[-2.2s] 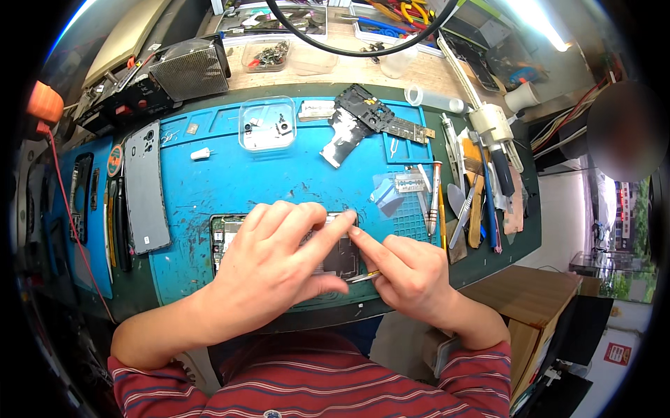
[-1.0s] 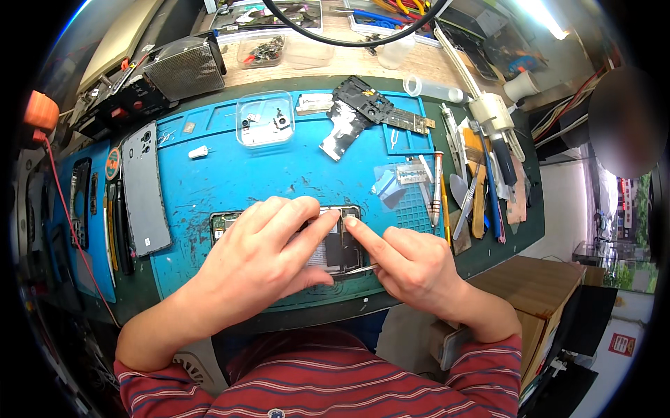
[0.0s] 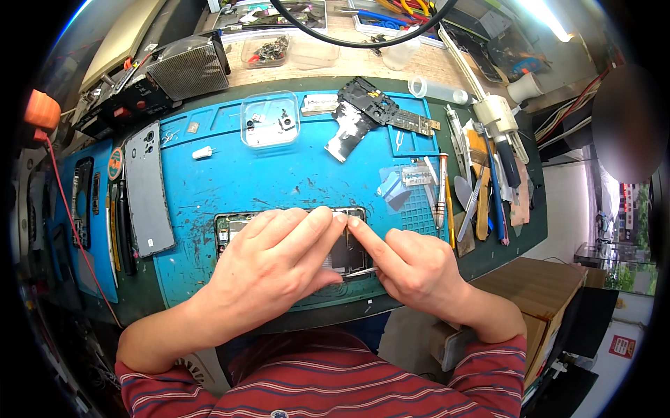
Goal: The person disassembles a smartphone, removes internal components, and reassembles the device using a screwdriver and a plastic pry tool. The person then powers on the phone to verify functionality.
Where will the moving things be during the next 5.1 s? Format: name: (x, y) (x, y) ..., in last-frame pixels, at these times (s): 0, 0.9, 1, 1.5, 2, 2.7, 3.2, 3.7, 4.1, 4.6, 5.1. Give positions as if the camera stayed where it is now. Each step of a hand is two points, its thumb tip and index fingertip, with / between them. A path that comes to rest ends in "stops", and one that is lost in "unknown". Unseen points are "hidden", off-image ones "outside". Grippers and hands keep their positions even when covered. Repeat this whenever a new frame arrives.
metal tweezers with yellow label: (368, 271) (367, 268) (367, 268) (367, 268) (367, 269) (364, 270) (366, 268) (372, 255) (391, 248) (399, 252) (445, 212)
left hand: (325, 281)/(340, 221) (329, 276)/(338, 217) (328, 277)/(338, 217) (324, 275)/(337, 219) (325, 274)/(336, 216) (326, 274)/(338, 217) (322, 256)/(338, 219) (325, 239)/(340, 213) (355, 247)/(341, 217) (371, 250)/(356, 206) (370, 266)/(354, 208)
right hand: (383, 256)/(353, 219) (377, 255)/(350, 213) (376, 256)/(350, 213) (376, 254)/(350, 215) (376, 254)/(350, 215) (374, 251)/(351, 215) (376, 252)/(353, 218) (380, 241)/(360, 212) (395, 232)/(369, 208) (403, 227)/(387, 201) (452, 184)/(439, 157)

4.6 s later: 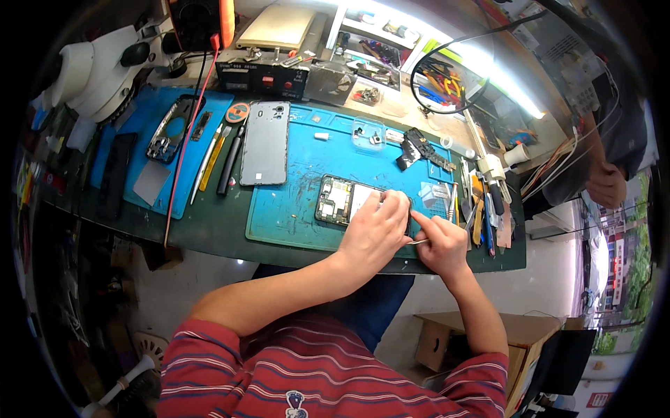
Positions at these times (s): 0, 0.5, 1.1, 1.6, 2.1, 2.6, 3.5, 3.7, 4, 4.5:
metal tweezers with yellow label: (421, 241) (455, 212) (400, 160) (387, 159) (389, 158) (366, 248) (326, 258) (326, 261) (343, 298) (344, 281)
tiny camera module with silver back: hidden hidden hidden (358, 131) (362, 127) (352, 196) (311, 205) (307, 207) (311, 254) (315, 236)
left hand: (403, 237)/(402, 200) (408, 236)/(409, 192) (298, 114)/(309, 76) (297, 118)/(308, 74) (299, 122)/(308, 77) (312, 229)/(345, 164) (302, 223)/(308, 202) (299, 217)/(305, 202) (301, 254)/(313, 248) (303, 245)/(314, 226)
right hand: (424, 226)/(419, 203) (460, 194)/(454, 180) (377, 150)/(378, 138) (371, 151)/(373, 143) (375, 150)/(375, 140) (357, 235)/(359, 216) (321, 249)/(320, 228) (322, 253)/(319, 232) (332, 268)/(329, 250) (334, 251)/(337, 238)

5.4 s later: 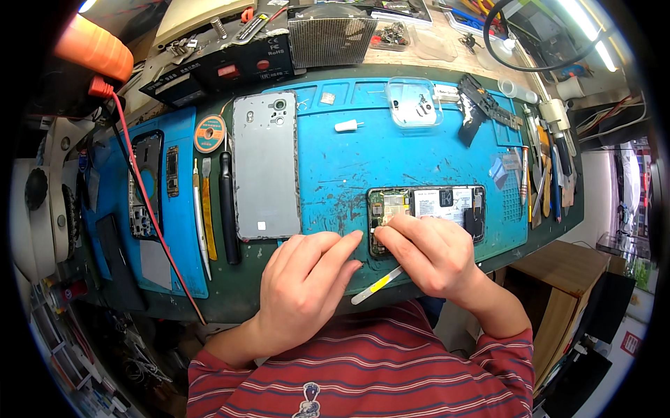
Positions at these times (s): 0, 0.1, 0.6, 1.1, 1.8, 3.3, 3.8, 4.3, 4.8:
metal tweezers with yellow label: (392, 276) (392, 276) (392, 273) (400, 280) (394, 281) (395, 277) (521, 234) (457, 107) (449, 100)
left hand: (349, 266)/(356, 235) (349, 265)/(356, 234) (349, 266)/(355, 235) (357, 273)/(371, 236) (354, 266)/(365, 238) (327, 263)/(362, 231) (327, 263)/(360, 228) (324, 264)/(363, 231) (324, 264)/(365, 232)
right hand: (396, 249)/(386, 227) (396, 248)/(387, 226) (398, 250)/(385, 226) (388, 249)/(385, 226) (396, 253)/(385, 228) (395, 252)/(386, 231) (480, 203)/(471, 181) (420, 111)/(418, 99) (412, 105)/(410, 100)

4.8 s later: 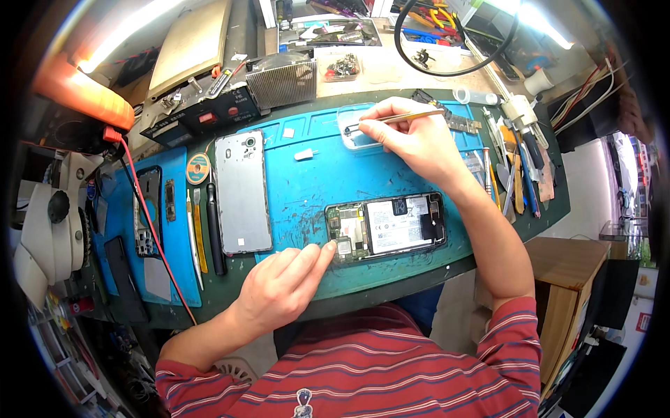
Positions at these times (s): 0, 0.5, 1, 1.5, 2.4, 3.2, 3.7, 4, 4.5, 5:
metal tweezers with yellow label: (398, 118) (408, 128) (409, 121) (423, 113) (429, 203) (394, 209) (394, 216) (435, 214) (430, 276) (410, 283)
small black camera module: (348, 131) (354, 136) (356, 136) (369, 119) (372, 229) (359, 246) stops
left hand: (300, 276)/(330, 244) (302, 274)/(329, 243) (306, 273)/(328, 244) (300, 274)/(329, 244) (303, 272)/(327, 244) (313, 276)/(324, 254) (321, 279)/(327, 255) (300, 282)/(298, 269) (271, 264)/(274, 252) (335, 286)/(350, 261)
right hand: (362, 128)/(364, 124) (368, 135)/(374, 127) (374, 131)/(375, 125) (387, 116)/(389, 116) (406, 216)/(395, 213) (369, 237)/(371, 229) (369, 242)/(370, 231) (401, 233)/(395, 224) (401, 281)/(406, 265) (383, 283)/(382, 267)

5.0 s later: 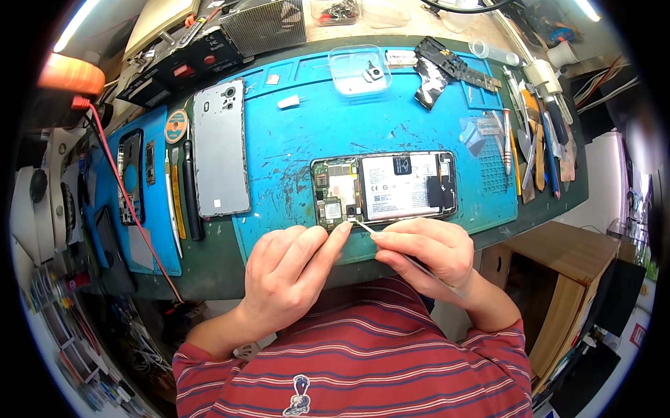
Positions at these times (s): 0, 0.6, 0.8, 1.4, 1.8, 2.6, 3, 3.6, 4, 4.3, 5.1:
metal tweezers with yellow label: (410, 258) (406, 260) (406, 260) (404, 261) (405, 262) (436, 47) (428, 47) (428, 61) (438, 66) (448, 66) (407, 43)
left hand: (325, 256)/(342, 228) (320, 260)/(342, 227) (320, 259)/(341, 228) (321, 263)/(341, 229) (320, 261)/(341, 229) (322, 257)/(347, 225) (325, 259)/(347, 227) (323, 235)/(340, 210) (330, 52)/(334, 32) (344, 70)/(358, 46) (350, 67)/(364, 7)
right hand: (379, 255)/(378, 237) (376, 259)/(375, 240) (376, 258)/(374, 240) (376, 257)/(375, 240) (378, 256)/(374, 241) (404, 63)/(403, 56) (398, 64)/(401, 60) (399, 75)/(396, 63) (402, 70)/(402, 60) (412, 59)/(412, 57) (380, 63)/(383, 59)

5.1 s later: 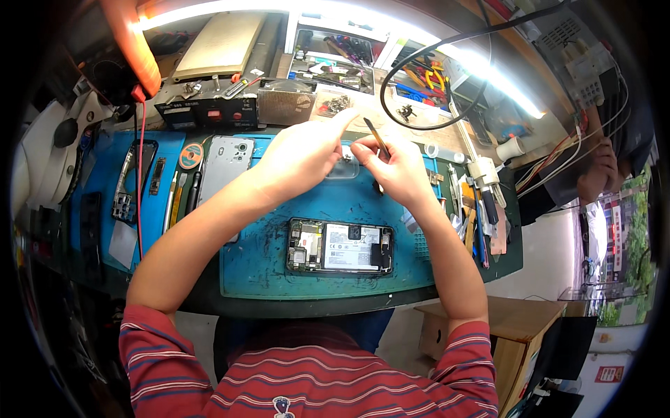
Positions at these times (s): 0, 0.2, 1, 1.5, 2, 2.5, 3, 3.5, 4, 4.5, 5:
metal tweezers with yellow label: (378, 141) (369, 139) (364, 142) (367, 143) (364, 150) (365, 147) stops
left hand: (333, 152)/(355, 108) (331, 150)/(355, 99) (325, 148)/(342, 94) (331, 148)/(338, 96) (330, 147)/(333, 100) (337, 144)/(344, 112) (334, 142)/(343, 103) (338, 145)/(351, 112) stops

